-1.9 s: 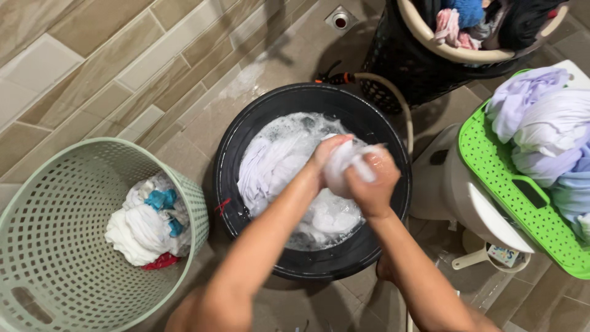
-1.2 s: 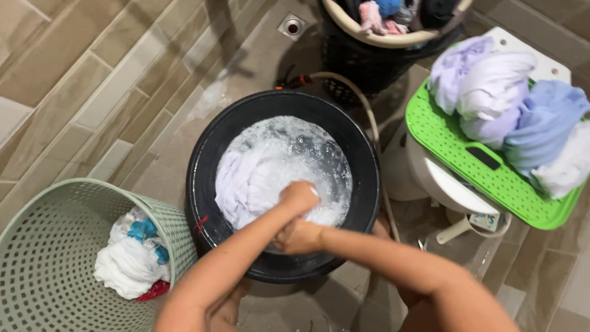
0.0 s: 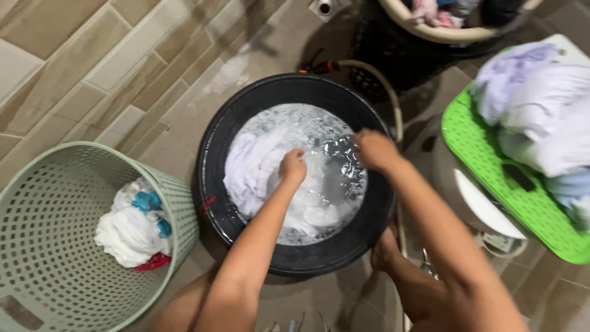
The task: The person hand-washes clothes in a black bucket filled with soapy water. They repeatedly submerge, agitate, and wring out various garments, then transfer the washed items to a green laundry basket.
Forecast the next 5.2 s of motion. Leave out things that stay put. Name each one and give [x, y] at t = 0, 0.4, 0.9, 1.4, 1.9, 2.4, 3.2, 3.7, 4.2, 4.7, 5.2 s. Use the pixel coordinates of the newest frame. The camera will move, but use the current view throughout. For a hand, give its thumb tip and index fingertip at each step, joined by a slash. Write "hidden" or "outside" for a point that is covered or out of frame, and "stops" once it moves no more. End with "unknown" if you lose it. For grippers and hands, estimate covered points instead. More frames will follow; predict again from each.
white garment: [313, 203] [295, 195] [312, 191] [398, 206] [334, 191] [317, 190] [314, 183] [337, 178] outside outside hidden
left hand: [304, 162]/[305, 153] [289, 206]/[288, 192] [315, 207]/[305, 170] [327, 195]/[331, 185] [345, 195]/[362, 179] [301, 159]/[309, 144] [341, 164]/[352, 167] [357, 150]/[342, 135] [504, 171]/[504, 139] [341, 161]/[342, 149] [281, 204]/[277, 174]
right hand: [357, 151]/[353, 140] [300, 174]/[299, 170] [322, 170]/[320, 178] [462, 194]/[443, 185] [356, 168]/[336, 160] [344, 181]/[324, 171] [295, 217]/[297, 213] [333, 216]/[334, 203] outside [468, 160]/[458, 144] [304, 182]/[315, 171]

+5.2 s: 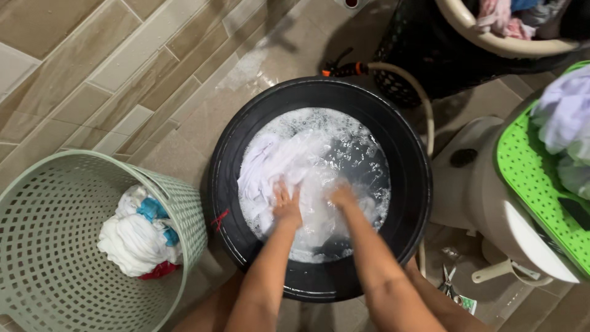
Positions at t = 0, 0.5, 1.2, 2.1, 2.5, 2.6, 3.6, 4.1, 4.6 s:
white garment: [318, 207] [340, 206] [332, 193] [452, 251] [355, 214] [360, 216] [360, 216] [357, 200] [350, 219]
left hand: [299, 217]/[296, 184] [329, 210]/[326, 184] [322, 196]/[318, 178] [343, 212]/[342, 197] [378, 232]/[387, 207] [383, 240]/[395, 214] [350, 200]/[356, 190] [384, 174]/[378, 179] [369, 210]/[355, 200]
right hand: [323, 192]/[335, 181] [346, 215]/[348, 209] [354, 197]/[358, 189] [561, 265]/[564, 266] [373, 192]/[367, 184] [374, 189]/[365, 180] [384, 197]/[365, 191] [337, 246]/[339, 246] [320, 260]/[316, 248]

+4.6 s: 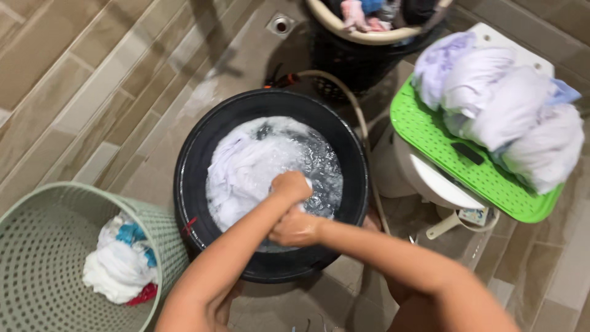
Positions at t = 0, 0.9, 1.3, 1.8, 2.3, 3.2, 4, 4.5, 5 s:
white garment: [297, 198] [541, 115] hidden hidden hidden hidden hidden [535, 143] [535, 143]
white garment: hidden hidden [271, 178] [268, 187] [281, 181] [305, 182] [304, 189] [301, 173] [292, 208]
left hand: [311, 187]/[301, 183] [379, 152]/[390, 137] [257, 182]/[250, 172] [279, 227]/[273, 222] [298, 202]/[286, 173] [329, 188]/[326, 174] [268, 168]/[284, 161] [278, 153]/[294, 154] [309, 194]/[307, 190]
right hand: [277, 237]/[271, 227] [554, 143]/[563, 144] [324, 167]/[323, 155] [271, 178]/[269, 168] [295, 179]/[298, 179] [322, 176]/[317, 176] [322, 189]/[303, 181] [305, 169]/[308, 166] [269, 244]/[259, 234]

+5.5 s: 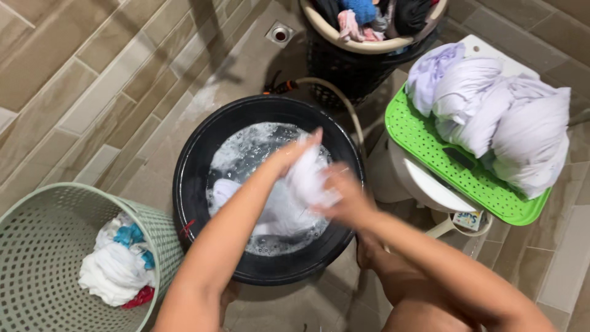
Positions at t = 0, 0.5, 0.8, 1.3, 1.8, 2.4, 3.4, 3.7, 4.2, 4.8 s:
white garment: [310, 177] [521, 119] [493, 119] stops
white garment: [288, 217] [288, 217] [288, 217] [282, 196] [282, 197] [312, 204] [265, 191] [269, 197] [270, 174] [286, 211]
left hand: [320, 136]/[321, 152] [378, 144]/[378, 135] [335, 145]/[338, 139] [278, 206]/[272, 192] [278, 229]/[263, 206] [300, 186]/[297, 173] [235, 188]/[267, 172] [273, 184]/[280, 170] [295, 150]/[297, 157] [300, 199]/[293, 199]
right hand: [320, 210]/[325, 189] [511, 122]/[524, 129] [424, 136]/[427, 122] [292, 185]/[298, 165] [297, 188]/[299, 177] [363, 192]/[367, 183] [302, 186]/[285, 176] [311, 187]/[277, 187] [273, 189]/[275, 182] [264, 249]/[258, 240]

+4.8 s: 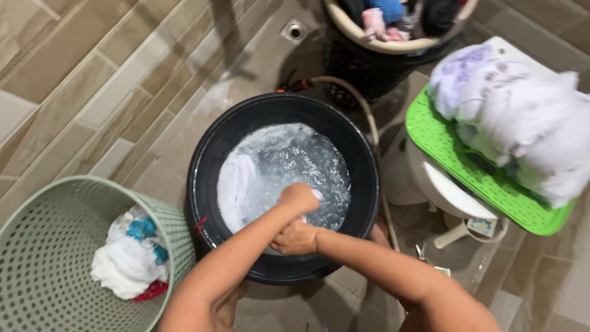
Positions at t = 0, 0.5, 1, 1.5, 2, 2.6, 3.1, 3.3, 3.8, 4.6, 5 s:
white garment: [304, 207] outside [588, 158] [580, 145] [562, 170] stops
small white garment: [238, 186] [238, 186] [238, 186] [238, 186] [238, 186] [250, 185] [283, 192] [285, 187] [286, 206] [311, 192] [294, 193]
left hand: [317, 196]/[309, 196] [490, 69]/[505, 50] [532, 162]/[555, 150] [521, 170]/[553, 156] [310, 163]/[312, 144] [281, 210]/[277, 196] [281, 183]/[275, 176] [263, 184]/[257, 176] [280, 211]/[276, 202] [305, 197]/[310, 174] [275, 179]/[291, 171]
right hand: [282, 245]/[276, 236] outside outside [575, 148]/outside [418, 141]/[415, 119] [284, 188]/[287, 184] [295, 185]/[297, 181] [314, 178]/[320, 169] [309, 193]/[310, 189] [342, 184]/[344, 184] [313, 188]/[302, 181]

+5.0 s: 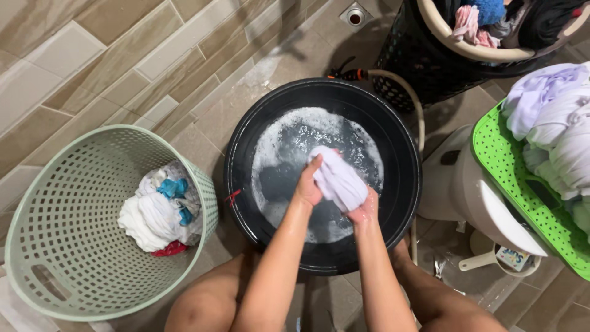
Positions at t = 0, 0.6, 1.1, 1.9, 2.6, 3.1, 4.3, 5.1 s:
small white garment: [339, 179] [347, 180] [342, 186] [582, 131] [586, 120] hidden hidden hidden
white and turquoise clothes bundle: [171, 189] [171, 189] [171, 189] [171, 189] [171, 189] [171, 189] [202, 194] [299, 141]
left hand: [324, 162]/[338, 157] [336, 162]/[340, 159] [363, 179]/[365, 182] [492, 82]/[497, 78] [552, 177]/outside [381, 135]/[394, 120] [198, 175]/[193, 163] [269, 159]/[265, 134]
right hand: [355, 178]/[344, 169] [363, 164]/[353, 161] [318, 209]/[315, 200] [588, 163]/outside outside [405, 130]/[403, 113] [195, 187]/[196, 183] [318, 156]/[309, 149]

